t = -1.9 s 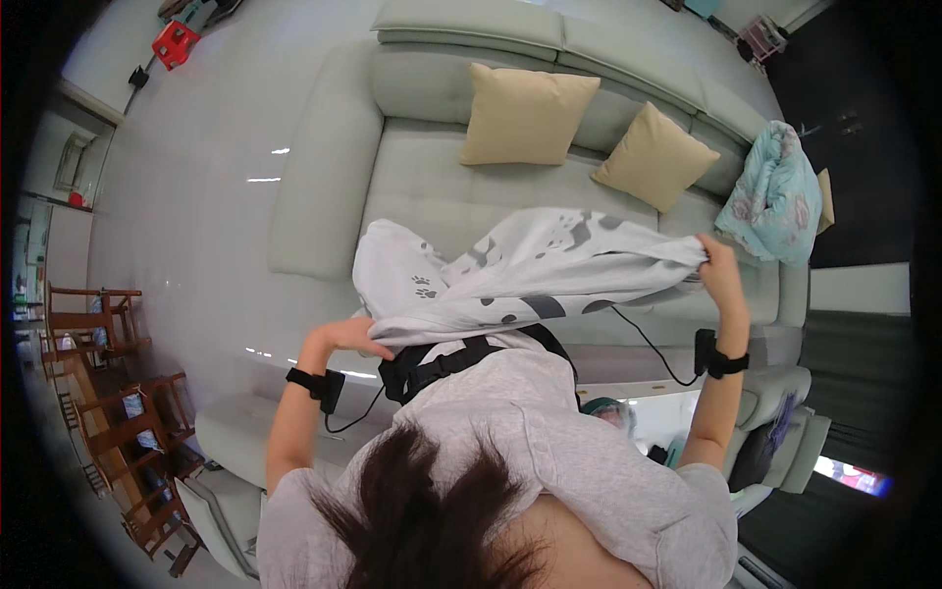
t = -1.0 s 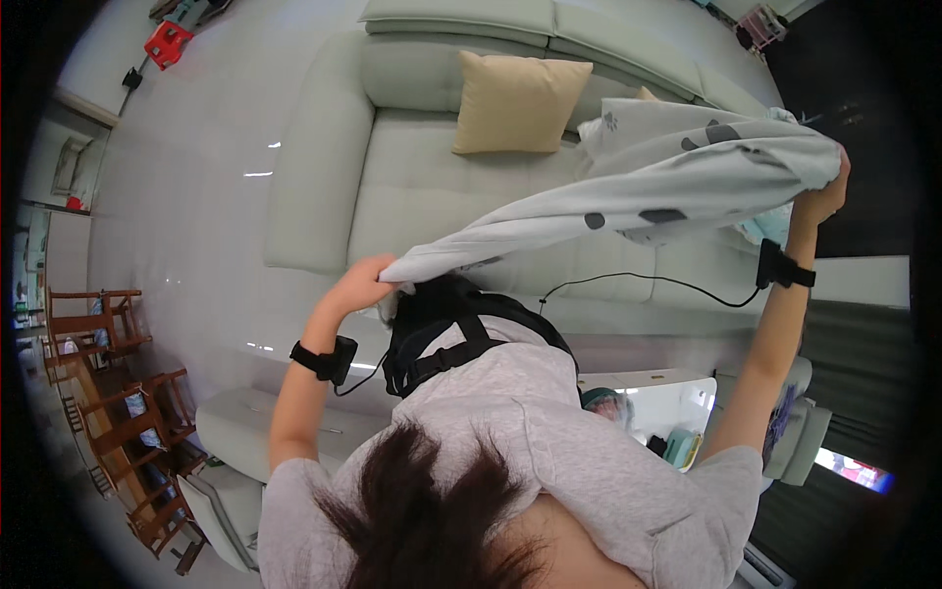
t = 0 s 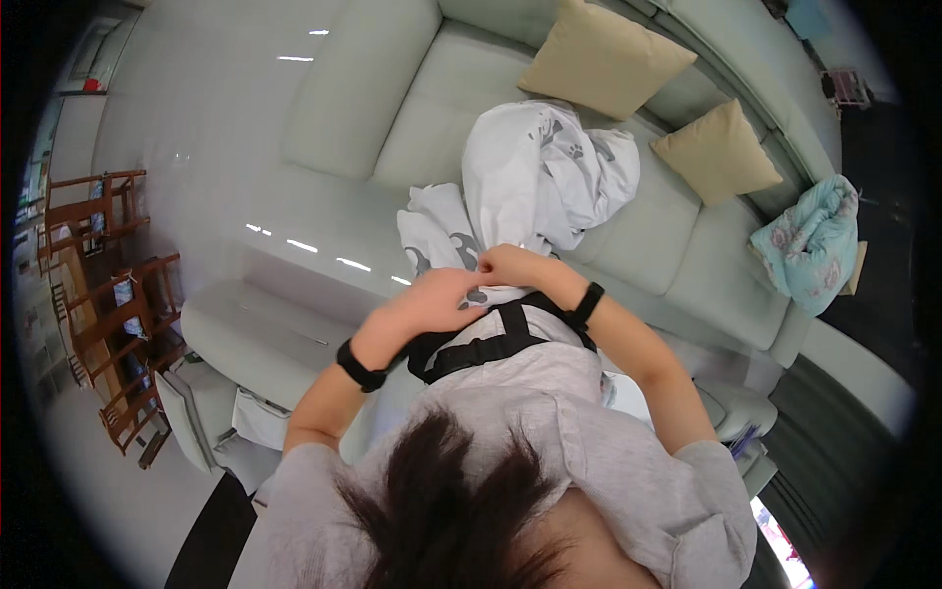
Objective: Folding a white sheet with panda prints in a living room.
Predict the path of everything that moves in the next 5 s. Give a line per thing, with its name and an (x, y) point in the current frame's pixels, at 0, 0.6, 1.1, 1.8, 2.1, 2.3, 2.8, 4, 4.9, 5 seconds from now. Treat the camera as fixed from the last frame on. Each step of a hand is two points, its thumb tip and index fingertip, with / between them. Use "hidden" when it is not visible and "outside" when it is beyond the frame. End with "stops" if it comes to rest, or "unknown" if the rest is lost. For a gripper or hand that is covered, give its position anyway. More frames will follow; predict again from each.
white sheet with panda prints: (523, 191) (511, 200) (517, 200) (533, 202) (535, 204) (530, 207) (526, 205) (565, 192) (580, 193) (581, 193)
left hand: (475, 307)/(479, 288) (383, 276)/(383, 261) (435, 236)/(434, 230) (496, 319)/(517, 305) (421, 239)/(419, 241) (443, 220)/(439, 237) (423, 195)/(421, 190) (505, 163)/(511, 147) (546, 156)/(541, 152) (540, 149)/(537, 153)
right hand: (482, 278)/(489, 273) (515, 272)/(521, 273) (534, 252)/(533, 240) (496, 269)/(510, 262) (499, 264)/(508, 270) (493, 268)/(505, 272) (512, 265)/(520, 259) (659, 153)/(629, 168) (562, 196)/(562, 201) (575, 197)/(571, 205)

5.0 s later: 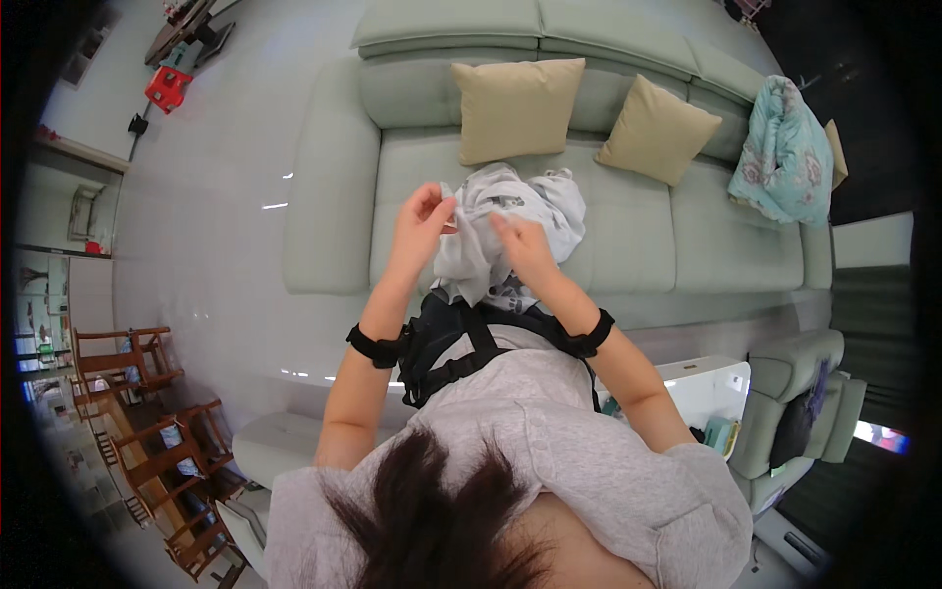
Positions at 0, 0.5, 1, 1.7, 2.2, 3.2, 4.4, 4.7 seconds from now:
white sheet with panda prints: (500, 218) (511, 219) (480, 237) (515, 241) (520, 267) (516, 243) (437, 310) (401, 278)
left hand: (451, 199)/(454, 204) (458, 205)/(467, 206) (326, 192)/(326, 194) (152, 404)/(155, 423) (159, 204)/(159, 202) (555, 195)/(549, 194) (321, 399)/(325, 366) (211, 360)/(213, 320)
right hand: (494, 223)/(501, 232) (490, 233)/(485, 214) (581, 199)/(586, 178) (865, 389)/(857, 399) (833, 188)/(833, 170) (632, 162)/(579, 113) (495, 239)/(489, 229) (516, 154)/(519, 151)

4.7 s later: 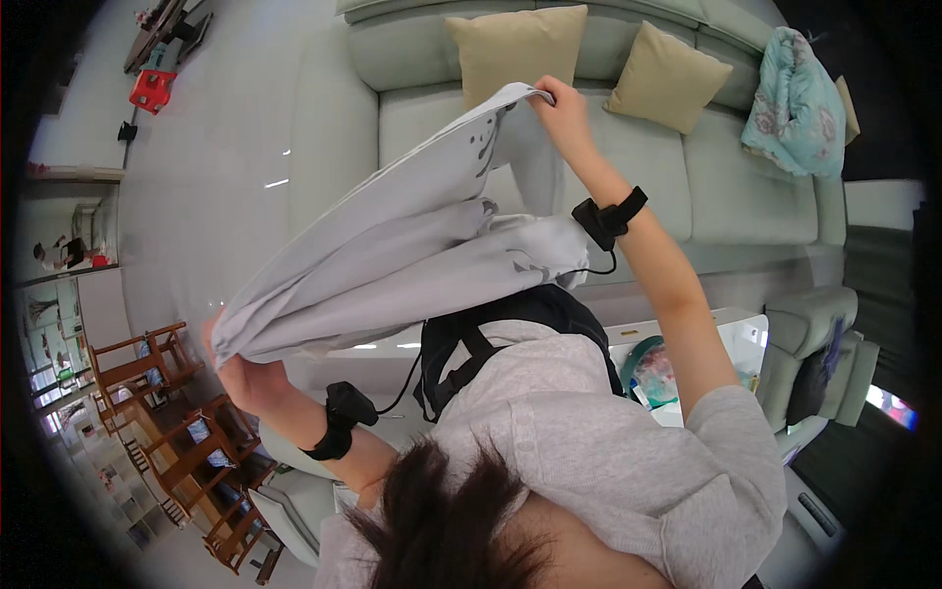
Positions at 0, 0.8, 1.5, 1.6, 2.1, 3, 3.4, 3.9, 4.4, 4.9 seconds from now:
white sheet with panda prints: (419, 243) (359, 317) (299, 354) (307, 359) (351, 334) (384, 314) (417, 276) (591, 290) (627, 227) (714, 251)
left hand: (223, 358)/(221, 315) (281, 383)/(288, 361) (235, 359)/(240, 348) (255, 353)/(261, 348) (288, 382)/(290, 371) (270, 366)/(286, 345) (214, 299)/(226, 264) (278, 124)/(285, 92) outside (736, 33)/(733, 34)
right hand: (530, 102)/(534, 98) (379, 285)/(380, 282) (303, 336)/(301, 332) (297, 340)/(294, 336) (377, 313)/(373, 305) (445, 249)/(446, 242) (575, 233)/(579, 225) (685, 320)/(697, 307) (679, 312)/(686, 302) (669, 410)/(675, 407)

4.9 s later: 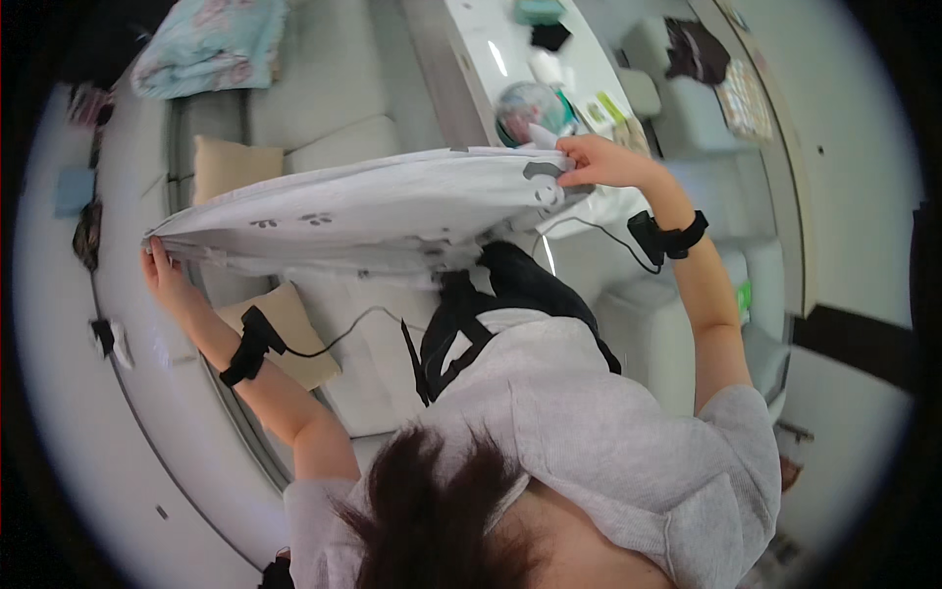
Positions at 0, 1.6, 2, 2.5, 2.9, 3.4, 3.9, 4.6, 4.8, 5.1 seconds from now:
white sheet with panda prints: (375, 214) hidden hidden (704, 367) (664, 364) (682, 357) (792, 417) (672, 372) (667, 374) (677, 365)

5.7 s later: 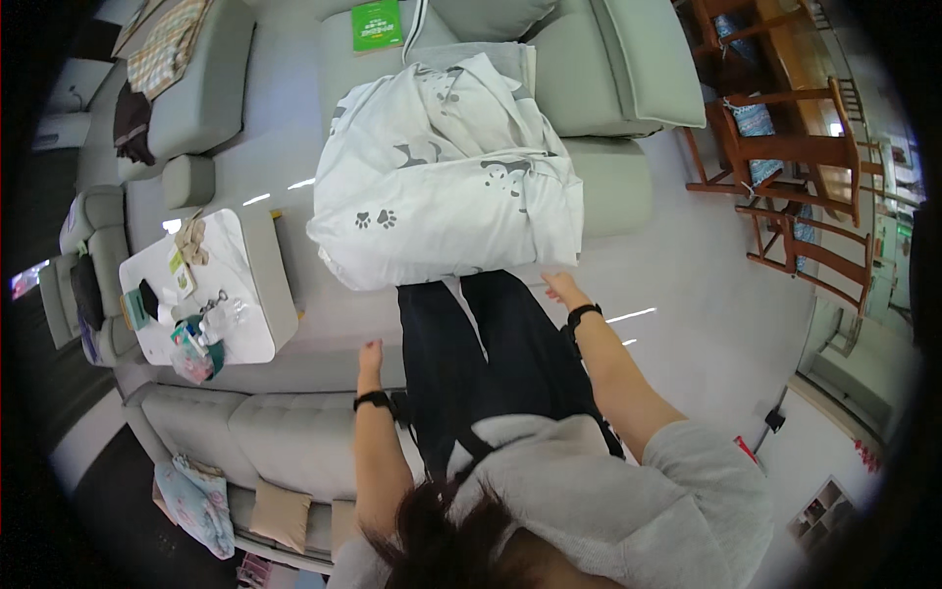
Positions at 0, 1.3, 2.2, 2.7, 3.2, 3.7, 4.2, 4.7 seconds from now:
white sheet with panda prints: (449, 184) (458, 216) (451, 129) (451, 207) (446, 152) (436, 158) stops
left hand: (379, 339)/(374, 342) (381, 314)/(387, 319) (262, 256)/(257, 242) (326, 292)/(329, 289) (299, 188)/(294, 178) (335, 282)/(341, 289) (341, 213)/(350, 219) (305, 201)/(308, 193)
right hand: (537, 272)/(545, 284) (581, 293)/(578, 289) (667, 179)/(661, 160) (622, 259)/(613, 255) (602, 151)/(587, 147) (562, 232)/(558, 244) (518, 191)/(518, 192) (539, 178)/(545, 173)

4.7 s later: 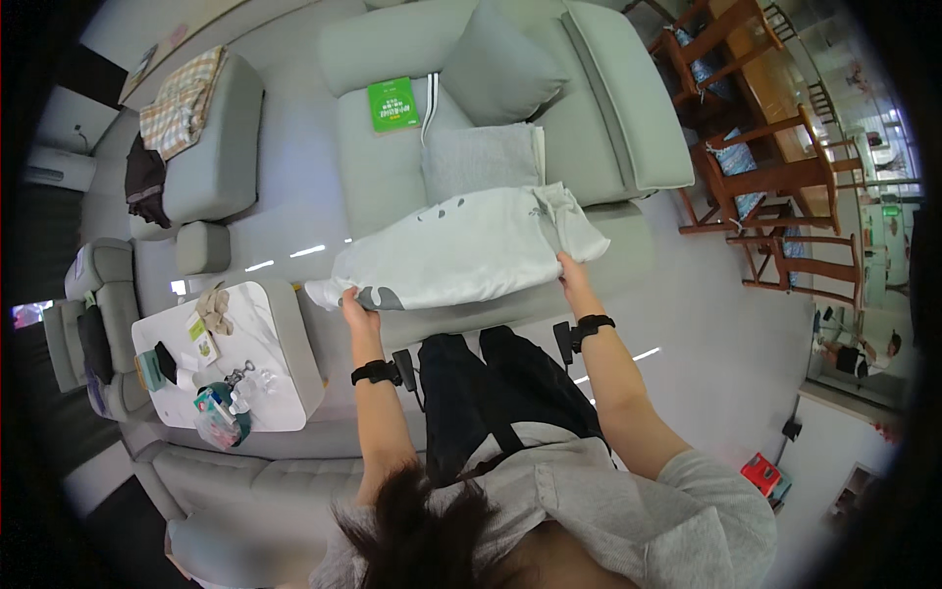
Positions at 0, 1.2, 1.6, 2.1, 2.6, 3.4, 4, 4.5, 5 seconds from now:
white sheet with panda prints: (464, 247) (444, 268) (462, 146) (484, 162) stops
left hand: (354, 287)/(355, 279) (482, 291)/(478, 267) (486, 230)/(480, 202) (374, 386)/(376, 383) (427, 494)/(429, 488) (467, 526)/(468, 517) (433, 530)/(434, 521) (461, 506)/(461, 500) (331, 565)/(334, 564)
right hand: (557, 256)/(560, 250) (525, 336)/(534, 293) (563, 261)/(569, 223) (568, 295)/(574, 293) (612, 306)/(614, 305) (353, 371)/(356, 364) (283, 383)/(286, 377) (271, 414)/(275, 409) (248, 431)/(252, 426)

